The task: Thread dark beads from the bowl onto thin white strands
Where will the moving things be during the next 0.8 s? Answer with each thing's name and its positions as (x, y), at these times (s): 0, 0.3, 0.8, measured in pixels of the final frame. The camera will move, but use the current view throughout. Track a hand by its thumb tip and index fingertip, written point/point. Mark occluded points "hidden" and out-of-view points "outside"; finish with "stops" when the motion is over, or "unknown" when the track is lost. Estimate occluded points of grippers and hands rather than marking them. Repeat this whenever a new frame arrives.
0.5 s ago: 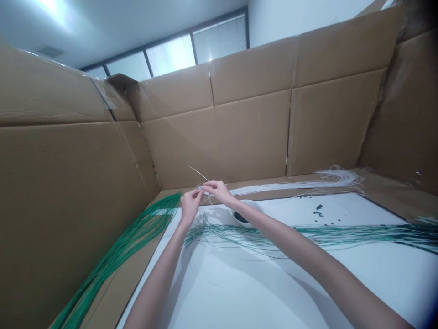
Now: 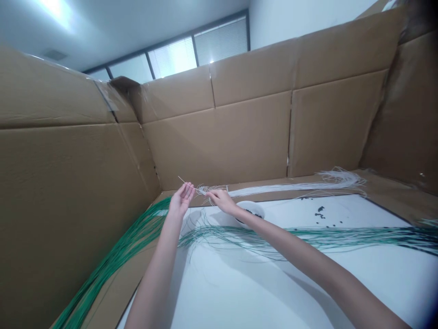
thin white strand: (198, 191) (198, 195) (208, 195)
left hand: (185, 186)/(187, 184) (184, 184)/(184, 181) (208, 188)/(207, 186)
right hand: (207, 193)/(205, 201) (209, 198)/(208, 206) (206, 185)/(203, 186)

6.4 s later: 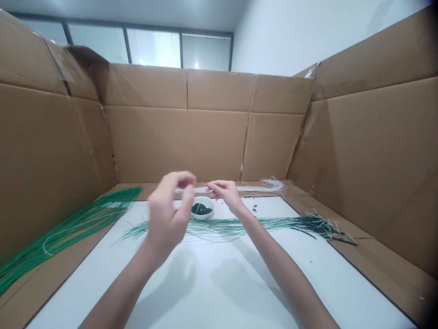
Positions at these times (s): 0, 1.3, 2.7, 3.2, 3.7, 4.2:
thin white strand: (205, 196) (208, 188) (187, 200) (190, 204) (203, 193) (211, 191)
right hand: (209, 184)/(207, 187) (210, 185)/(210, 188) (201, 213)/(198, 214) (202, 213)/(201, 216) (210, 196)/(209, 197) (216, 192)/(215, 192)

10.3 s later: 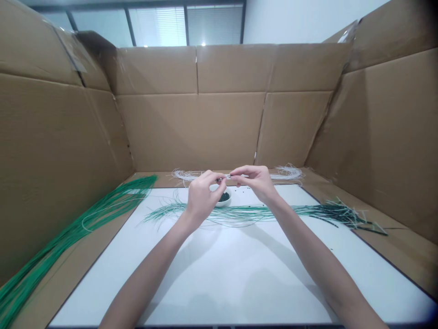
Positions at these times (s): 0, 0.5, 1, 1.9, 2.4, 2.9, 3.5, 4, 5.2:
thin white strand: (225, 177) (225, 177) (226, 177) (226, 177) (226, 179) (220, 178) (208, 183) (209, 180) (222, 177)
small dark bead: (231, 176) (230, 176) (230, 176) (229, 176) (227, 179) (213, 180) hidden hidden hidden
left hand: (224, 180)/(227, 181) (224, 180)/(227, 181) (225, 181)/(228, 181) (225, 181)/(229, 181) (227, 182)/(230, 178) (220, 181)/(222, 180) (207, 184)/(208, 186) (209, 182)/(210, 183) (222, 178)/(220, 181)
right hand: (232, 179)/(231, 175) (232, 179)/(231, 176) (231, 179)/(230, 172) (230, 179)/(229, 173) (231, 180)/(229, 182) (230, 179)/(229, 181) (222, 201)/(219, 202) (219, 197)/(215, 198) (230, 179)/(227, 177)

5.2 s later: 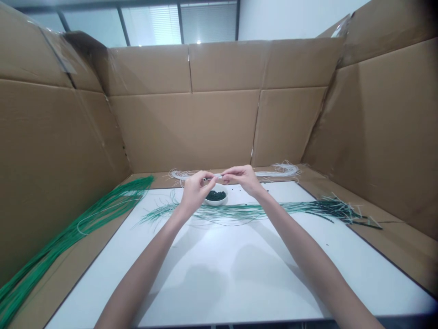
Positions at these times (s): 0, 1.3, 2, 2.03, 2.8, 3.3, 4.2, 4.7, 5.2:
left hand: (215, 177)/(215, 180) (220, 182)/(221, 183) (218, 179)/(219, 181) (218, 179)/(219, 181) (220, 181)/(223, 181) (220, 181)/(223, 182) (220, 181)/(222, 175) (218, 178)/(219, 177) (216, 176)/(217, 176)

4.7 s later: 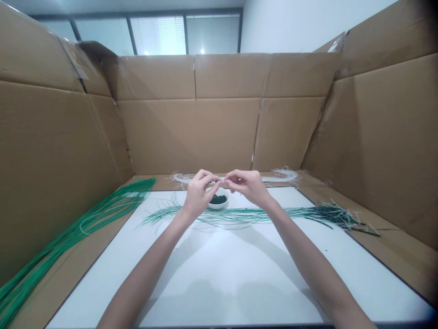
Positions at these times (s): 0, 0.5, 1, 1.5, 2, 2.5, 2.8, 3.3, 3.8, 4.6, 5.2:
thin white strand: (220, 180) (219, 179) (220, 179) (220, 180) (221, 179) (220, 179) (220, 179) (220, 180) (221, 181) (217, 179) (204, 180)
left hand: (220, 182)/(221, 181) (218, 179)/(220, 180) (218, 180)/(220, 180) (219, 180)/(221, 181) (220, 181)/(221, 182) (220, 180)/(221, 182) (219, 181)/(222, 182) (220, 181)/(222, 182) (221, 183)/(223, 181) (216, 181)/(217, 184) (204, 181)/(205, 183)
right hand: (226, 182)/(226, 183) (230, 179)/(227, 175) (228, 179)/(226, 175) (229, 178)/(228, 176) (229, 178)/(228, 172) (228, 179)/(227, 173) (227, 180)/(224, 169) (226, 180)/(224, 171) (226, 182)/(225, 184) (226, 181)/(226, 184) (209, 202)/(210, 200)

